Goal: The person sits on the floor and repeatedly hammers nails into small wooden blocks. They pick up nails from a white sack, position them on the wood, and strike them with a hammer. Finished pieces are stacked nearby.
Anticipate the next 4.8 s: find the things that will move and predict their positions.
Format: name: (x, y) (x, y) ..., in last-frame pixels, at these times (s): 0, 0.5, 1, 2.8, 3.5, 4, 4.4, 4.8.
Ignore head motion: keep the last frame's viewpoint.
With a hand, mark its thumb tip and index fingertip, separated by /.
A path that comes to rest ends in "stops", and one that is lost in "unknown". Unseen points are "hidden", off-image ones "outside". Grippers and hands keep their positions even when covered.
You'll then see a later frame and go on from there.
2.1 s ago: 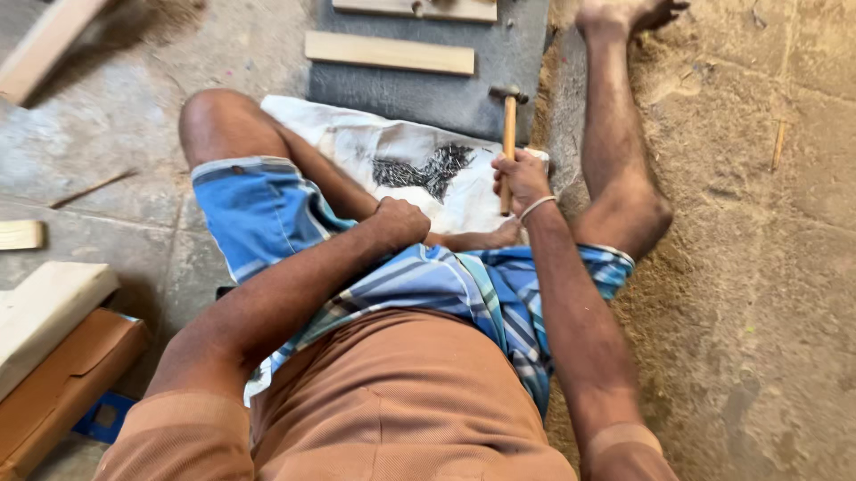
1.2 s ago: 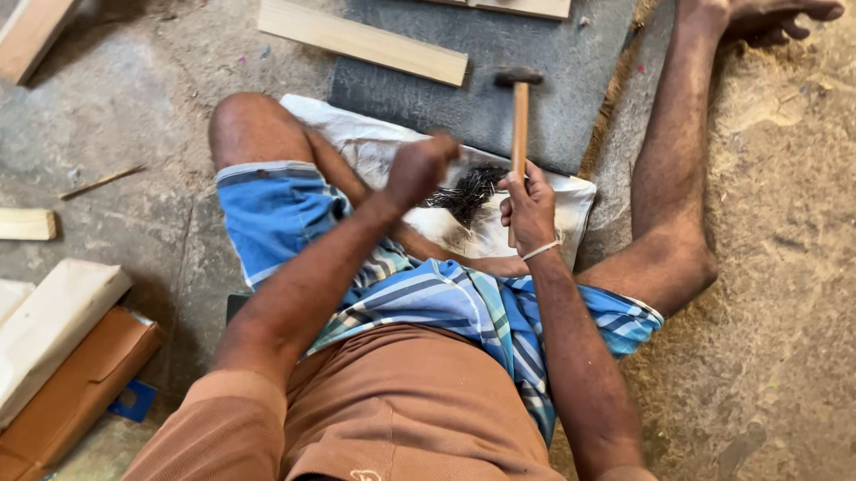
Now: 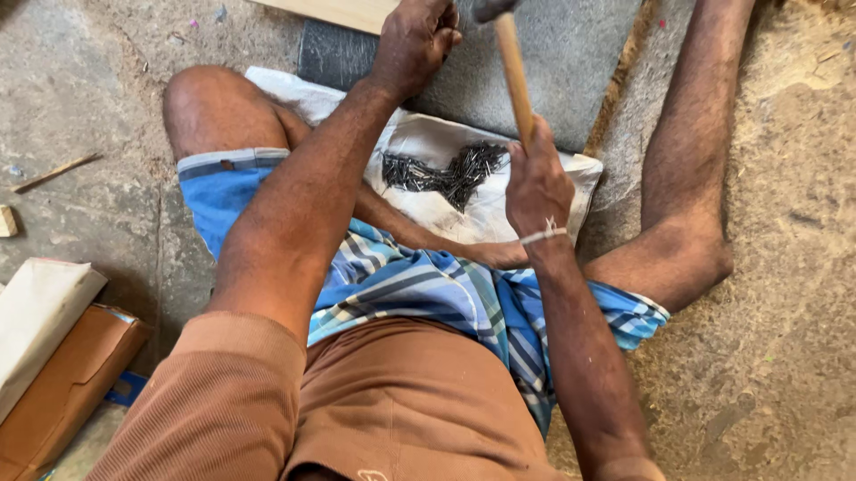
hammer with wooden handle: (515, 80) (528, 106) (567, 177) (496, 102) (496, 102) (508, 141) (514, 77) (507, 78)
pale wooden block: (341, 9) (334, 22) hidden hidden (291, 18) (320, 28) stops
left hand: (459, 35)/(449, 24) (457, 60)/(458, 11) unknown
right hand: (515, 143)/(542, 117) (527, 153)/(546, 143) (535, 177)/(530, 191) (503, 87)/(503, 80) (562, 105)/(622, 85) (513, 182)/(509, 175) (513, 157)/(531, 149) (513, 142)/(531, 126)

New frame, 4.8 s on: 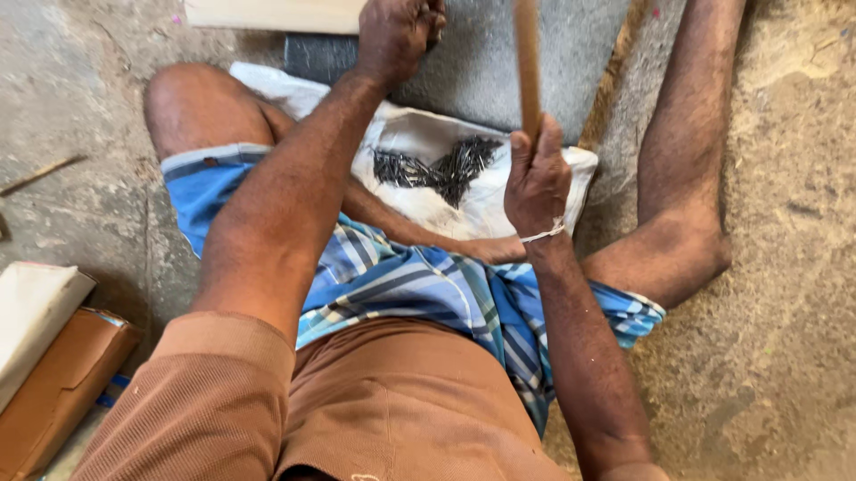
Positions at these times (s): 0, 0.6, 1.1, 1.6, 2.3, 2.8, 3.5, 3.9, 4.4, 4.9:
hammer with wooden handle: (528, 73) (529, 140) (557, 174) (562, 137) (531, 215) (543, 197) (536, 145) (545, 118) (597, 233) (529, 181)
pale wooden block: (310, 12) (324, 15) outside hidden hidden hidden hidden hidden hidden hidden
orange-brown wooden block: hidden hidden outside outside (331, 143) (331, 143) (321, 45) (330, 31) (303, 27) (237, 97)
left hand: (440, 5)/(436, 12) (428, 12)/outside outside outside (454, 158)/(457, 147) (444, 170)/(448, 159) (441, 26)/(450, 8) (436, 19)/(439, 16) (409, 19)/outside outside
right hand: (515, 130)/(534, 112) (523, 153)/(544, 137) (561, 189)/(558, 204) (541, 168)/(539, 183) (509, 183)/(509, 193) (505, 168)/(505, 180) (506, 156)/(506, 169) (510, 153)/(532, 133) (522, 176)/(546, 150) (526, 166)/(523, 178)

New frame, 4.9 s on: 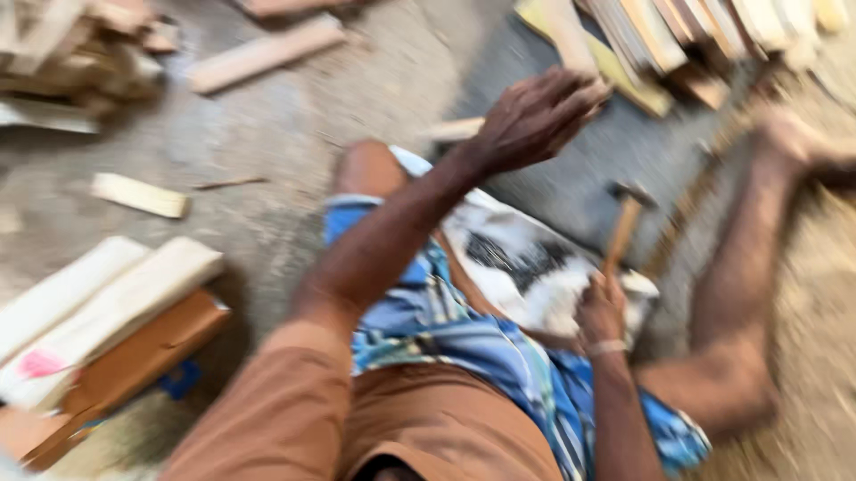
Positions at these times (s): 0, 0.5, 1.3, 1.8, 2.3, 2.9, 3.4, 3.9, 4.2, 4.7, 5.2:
hammer with wooden handle: (618, 243) (621, 233) (597, 220) (599, 219) (597, 218) (612, 206) (608, 206) (629, 233) (629, 235) (622, 235) (578, 232)
orange-brown wooden block: (461, 130) (521, 140) (471, 121) (471, 121) (468, 123) (466, 124) (460, 122) hidden hidden hidden hidden
pinkish wooden block: (568, 33) (568, 33) (568, 33) (568, 33) (568, 33) (568, 33) (568, 33) (568, 33) (609, 15) (538, 143) (487, 131)
left hand: (568, 115)/(578, 96) (463, 119)/(434, 80) (520, 252)/(534, 245) (528, 182)/(538, 186) (553, 149)/(559, 141) (543, 147)/(552, 128) (505, 158)/(534, 129) (477, 55)/(463, 35) (628, 59)/(578, 16) (452, 141)/(476, 132) (519, 261)/(526, 256)
right hand: (594, 270)/(590, 280) (595, 261)/(590, 272) (571, 256)/(572, 263) (571, 255)/(572, 261) (577, 253)/(576, 260) (596, 260)/(613, 250) (593, 261)/(603, 251) (599, 263)/(596, 275) (596, 262)/(593, 272) (589, 261)/(587, 271) (559, 268)/(557, 275)

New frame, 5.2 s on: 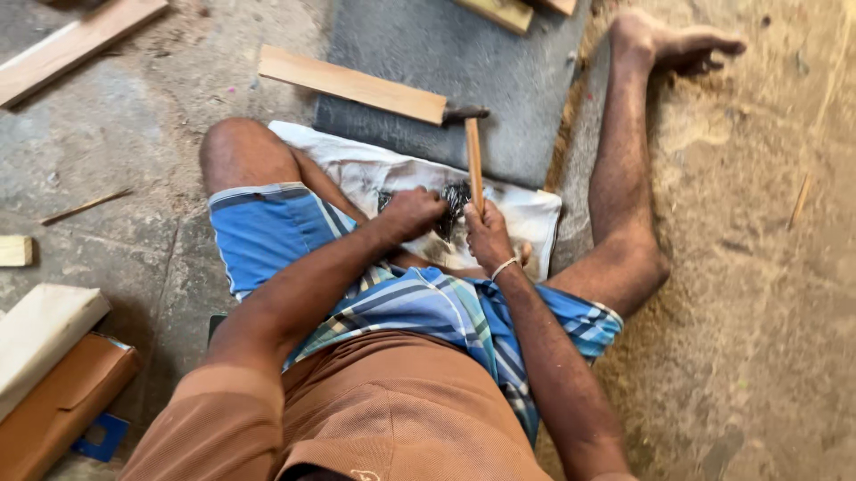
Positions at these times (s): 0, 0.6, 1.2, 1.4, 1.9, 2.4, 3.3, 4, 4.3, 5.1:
hammer with wooden handle: (475, 167) (486, 167) (489, 161) (491, 142) (532, 145) (508, 163) (487, 161) (487, 160) (488, 167) (500, 145)
pinkish wooden block: (352, 84) (352, 84) (343, 77) (341, 80) (347, 80) (370, 79) (346, 91) (338, 97) stops
left hand: (432, 212)/(438, 204) (420, 143)/(428, 143) (436, 109)/(438, 87) (436, 113)/(436, 90) (434, 131)/(427, 77) (429, 101)/(439, 79) (441, 206)/(445, 201) (393, 100)/(402, 97) (419, 103)/(430, 91) (438, 130)/(426, 89)
right hand: (467, 207)/(468, 214) (474, 206)/(478, 212) (480, 201)/(482, 210) (487, 195)/(498, 192) (504, 198)/(518, 186) (499, 199)/(499, 211) (481, 201)/(481, 212) (480, 198)/(481, 209) (484, 193)/(477, 200) (499, 198)/(512, 186)

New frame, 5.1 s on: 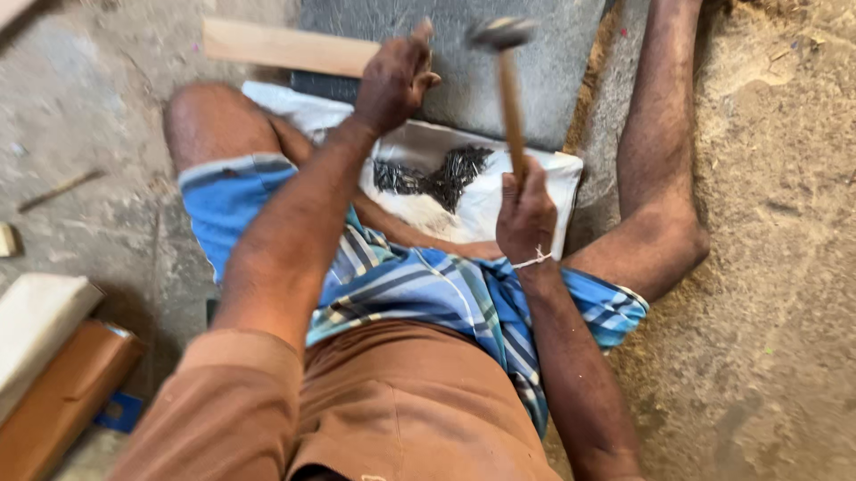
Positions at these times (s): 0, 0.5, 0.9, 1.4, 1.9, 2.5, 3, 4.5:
hammer with wooden handle: (511, 107) (504, 103) (542, 119) (545, 110) (529, 114) (485, 126) (511, 125) (481, 96)
yellowish wooden block: hidden hidden outside outside (366, 61) (319, 49) (319, 49) (311, 34)
left hand: (437, 80)/(422, 30) (417, 87)/(426, 38) unknown
right hand: (508, 172)/(524, 156) (500, 164)/(512, 160) (521, 159)/(519, 173) (518, 154)/(518, 167) (508, 158)/(507, 173) (479, 173)/(481, 181) (491, 168)/(493, 175) (489, 157)/(509, 142)

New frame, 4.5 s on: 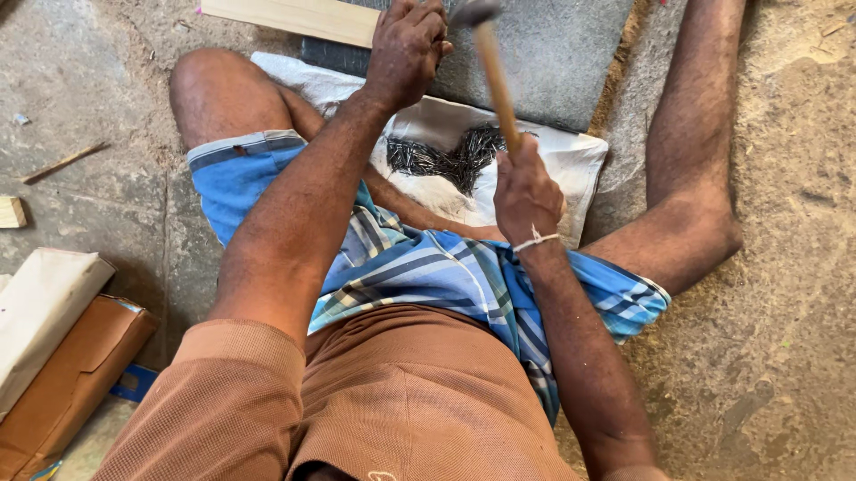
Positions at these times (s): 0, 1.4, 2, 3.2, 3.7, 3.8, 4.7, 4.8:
hammer with wooden handle: (498, 87) (543, 113) (558, 109) (539, 101) (545, 96) (548, 96) (532, 100) (517, 107)
yellowish wooden block: (314, 16) hidden (426, 3) (389, 21) (373, 21) (380, 20) (326, 39) (326, 39)
right hand: (503, 154)/(525, 137) (525, 158)/(523, 169) (544, 156)/(541, 167) (529, 138)/(526, 149) (529, 136)/(531, 150) (527, 147)/(529, 158) (519, 173)/(538, 156) (513, 171)/(536, 154)

